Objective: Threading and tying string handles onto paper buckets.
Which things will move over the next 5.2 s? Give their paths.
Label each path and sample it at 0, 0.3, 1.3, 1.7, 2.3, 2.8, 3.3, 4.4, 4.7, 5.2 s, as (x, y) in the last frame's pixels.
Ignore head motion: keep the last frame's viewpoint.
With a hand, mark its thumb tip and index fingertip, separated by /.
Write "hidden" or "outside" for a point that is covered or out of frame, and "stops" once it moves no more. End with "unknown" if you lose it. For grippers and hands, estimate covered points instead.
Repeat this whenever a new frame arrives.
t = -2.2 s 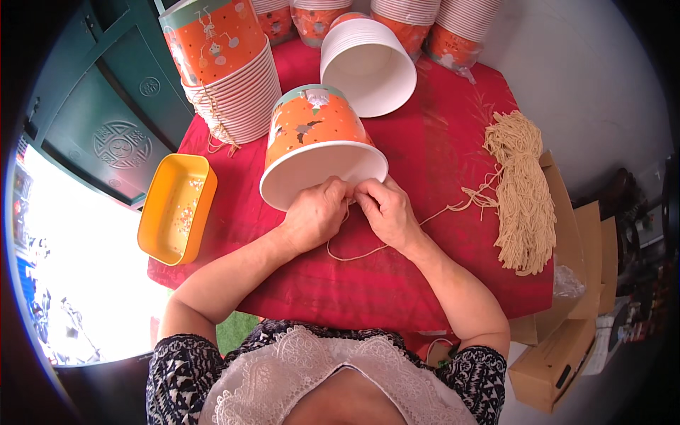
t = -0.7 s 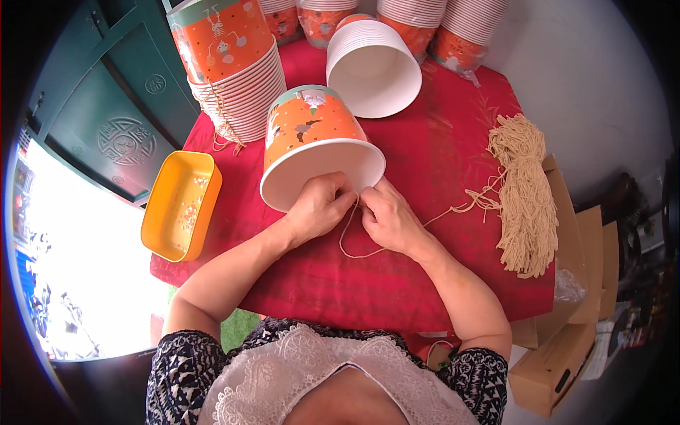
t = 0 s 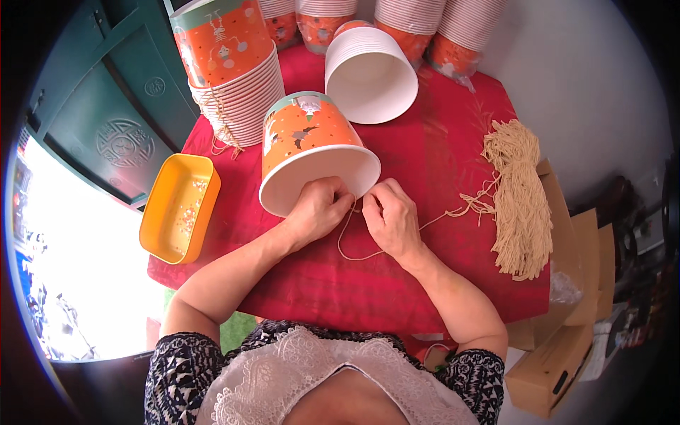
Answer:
piece of tan twine: (359, 259) (360, 259) (370, 255) (369, 254) (372, 254) (373, 252) (420, 229) stops
right hand: (368, 196)/(371, 197) (356, 204)/(365, 206) (373, 210)/(374, 207) (363, 212)/(364, 208) (364, 201)/(367, 204) (376, 197)/(380, 193) (356, 201)/(359, 193) stops

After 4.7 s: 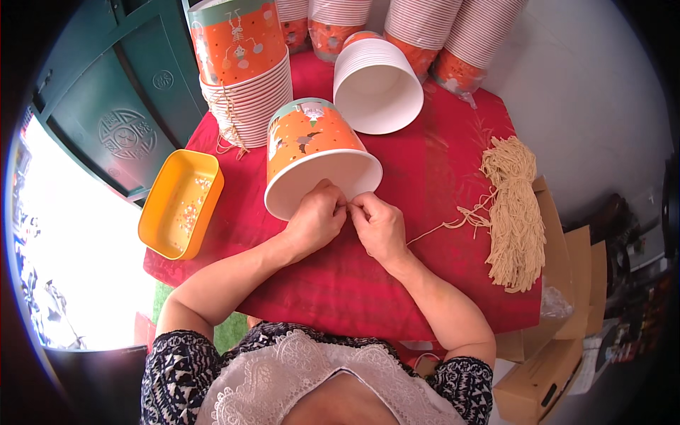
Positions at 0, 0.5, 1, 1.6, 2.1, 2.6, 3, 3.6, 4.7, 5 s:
orange printed paper bucket: (320, 155) (320, 156) (319, 157) (322, 155) (321, 156) (317, 156) (312, 155) (314, 154) (335, 175) (339, 178)
piece of tan twine: (416, 239) (416, 239) (415, 238) (374, 257) (375, 258) (374, 258) (373, 257) (416, 241) (396, 249) (393, 246)
left hand: (341, 209)/(339, 206) (340, 212)/(339, 210) (338, 208)/(341, 205) (338, 208)/(339, 204) (343, 215)/(343, 211) (337, 208)/(337, 208) (331, 205)/(329, 205) (331, 203)/(327, 198) (329, 270)/(345, 250) (298, 235)/(301, 222)
right hand: (351, 206)/(356, 206) (354, 206)/(357, 205) (353, 209)/(356, 213) (352, 205)/(352, 205) (353, 205)/(351, 205) (356, 207)/(355, 207) (361, 213)/(358, 209) (355, 223)/(355, 222) (399, 166)/(401, 164) (393, 175)/(399, 156)

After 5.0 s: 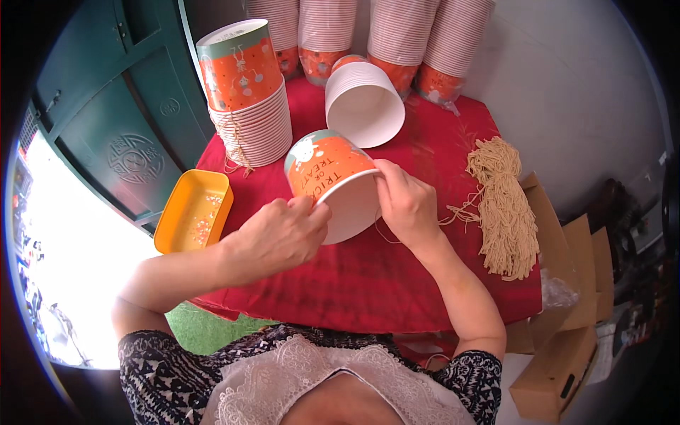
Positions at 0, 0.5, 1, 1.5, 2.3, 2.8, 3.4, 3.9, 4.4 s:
orange printed paper bucket: (334, 183) (313, 167) (322, 173) (322, 173) (322, 173) (322, 172) (310, 187) (306, 195) (303, 193)
piece of tan twine: (387, 240) (371, 229) (399, 213) (401, 215) (359, 224) (374, 223) (393, 201) (340, 189) (338, 189)
left hand: (302, 236)/(304, 224) (301, 225)/(303, 216) (338, 256)/(349, 238) (379, 266)/(376, 273) (334, 269)/(333, 263) (293, 222)/(308, 204) (290, 217)/(287, 213) (286, 217)/(287, 208) (313, 212)/(320, 210)
right hand: (381, 179)/(384, 161) (385, 284)/(389, 284) (429, 218)/(421, 243) (433, 219)/(422, 238) (358, 271)/(359, 265) (428, 222)/(424, 227) (488, 214)/(487, 212) (386, 233)/(389, 233) (364, 233)/(367, 236)

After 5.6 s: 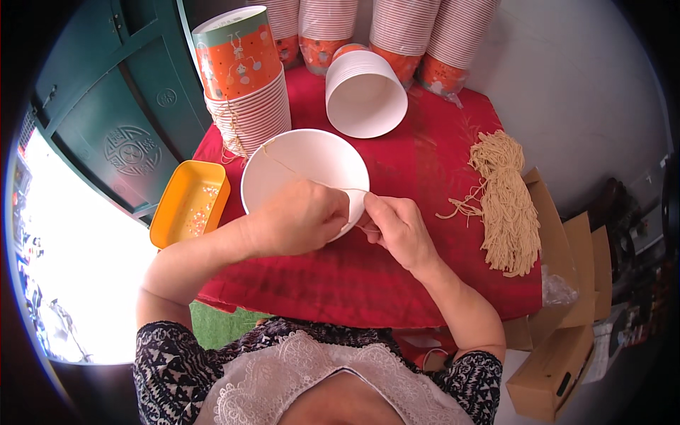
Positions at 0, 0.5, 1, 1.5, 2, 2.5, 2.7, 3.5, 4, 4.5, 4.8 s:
orange printed paper bucket: (305, 183) (315, 168) (318, 175) (327, 174) (324, 174) (324, 175) (326, 175) stops
piece of tan twine: (319, 184) (321, 180) (317, 204) (332, 204) (347, 218) (341, 242) (323, 260) (293, 276) (305, 268) stops
left hand: (339, 223)/(334, 225) (335, 219)/(333, 214) (332, 227)/(331, 225) (347, 218)/(347, 219) (352, 219)/(346, 223) (353, 227)/(349, 223) (344, 224)/(350, 221) (355, 225)/(351, 220) (351, 223)/(347, 221) (353, 222)/(347, 222) (354, 221)/(349, 217)
right hand: (366, 199)/(368, 230) (356, 201)/(353, 218) (365, 197)/(360, 200) (369, 200)/(362, 208) (375, 237)/(390, 240) (353, 271)/(347, 264) (336, 290)/(330, 282) (344, 279)/(338, 277) (368, 220)/(365, 205) (360, 221)/(358, 212) (359, 222)/(362, 220)

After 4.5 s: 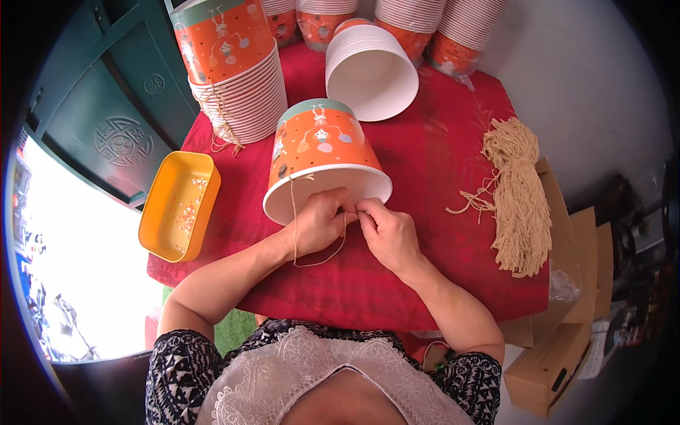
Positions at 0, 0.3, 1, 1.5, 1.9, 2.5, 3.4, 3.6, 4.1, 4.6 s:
piece of tan twine: (303, 266) (303, 265) (299, 265) (302, 264) (307, 264) (303, 267) (308, 265) (309, 264) (307, 248) (314, 248)
left hand: (355, 215)/(349, 215) (357, 214)/(351, 209) (349, 214)/(345, 215) (346, 217)/(347, 211) (347, 216)/(355, 205) (349, 213)/(346, 206) (339, 209)/(338, 204) (336, 206)/(335, 202) (350, 209)/(344, 214) (354, 207)/(347, 210)
right hand: (363, 214)/(361, 204) (362, 214)/(365, 212) (357, 222)/(361, 221) (360, 208)/(358, 200) (362, 210)/(357, 199) (368, 206)/(359, 195) (361, 222)/(365, 219) stops

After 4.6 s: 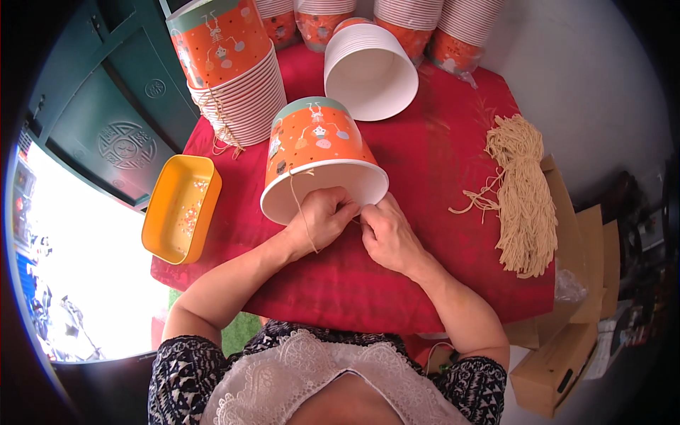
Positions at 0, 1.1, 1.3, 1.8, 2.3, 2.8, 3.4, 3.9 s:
piece of tan twine: (316, 250) (321, 254) (324, 253) (333, 249) (338, 250) (345, 253) (350, 222) (348, 221)
left hand: (356, 208)/(349, 212) (353, 205)/(352, 210) (353, 204)/(350, 210) (353, 205)/(347, 212) (351, 205)/(347, 209) (351, 222)/(353, 214) (355, 207)/(352, 207) (355, 209)/(353, 210)
right hand: (368, 223)/(364, 218) (363, 214)/(360, 199) (376, 214)/(372, 204) (374, 218)/(375, 213) (367, 222)/(367, 218) (365, 218)/(367, 217) (380, 206)/(386, 202) (364, 215)/(368, 206)

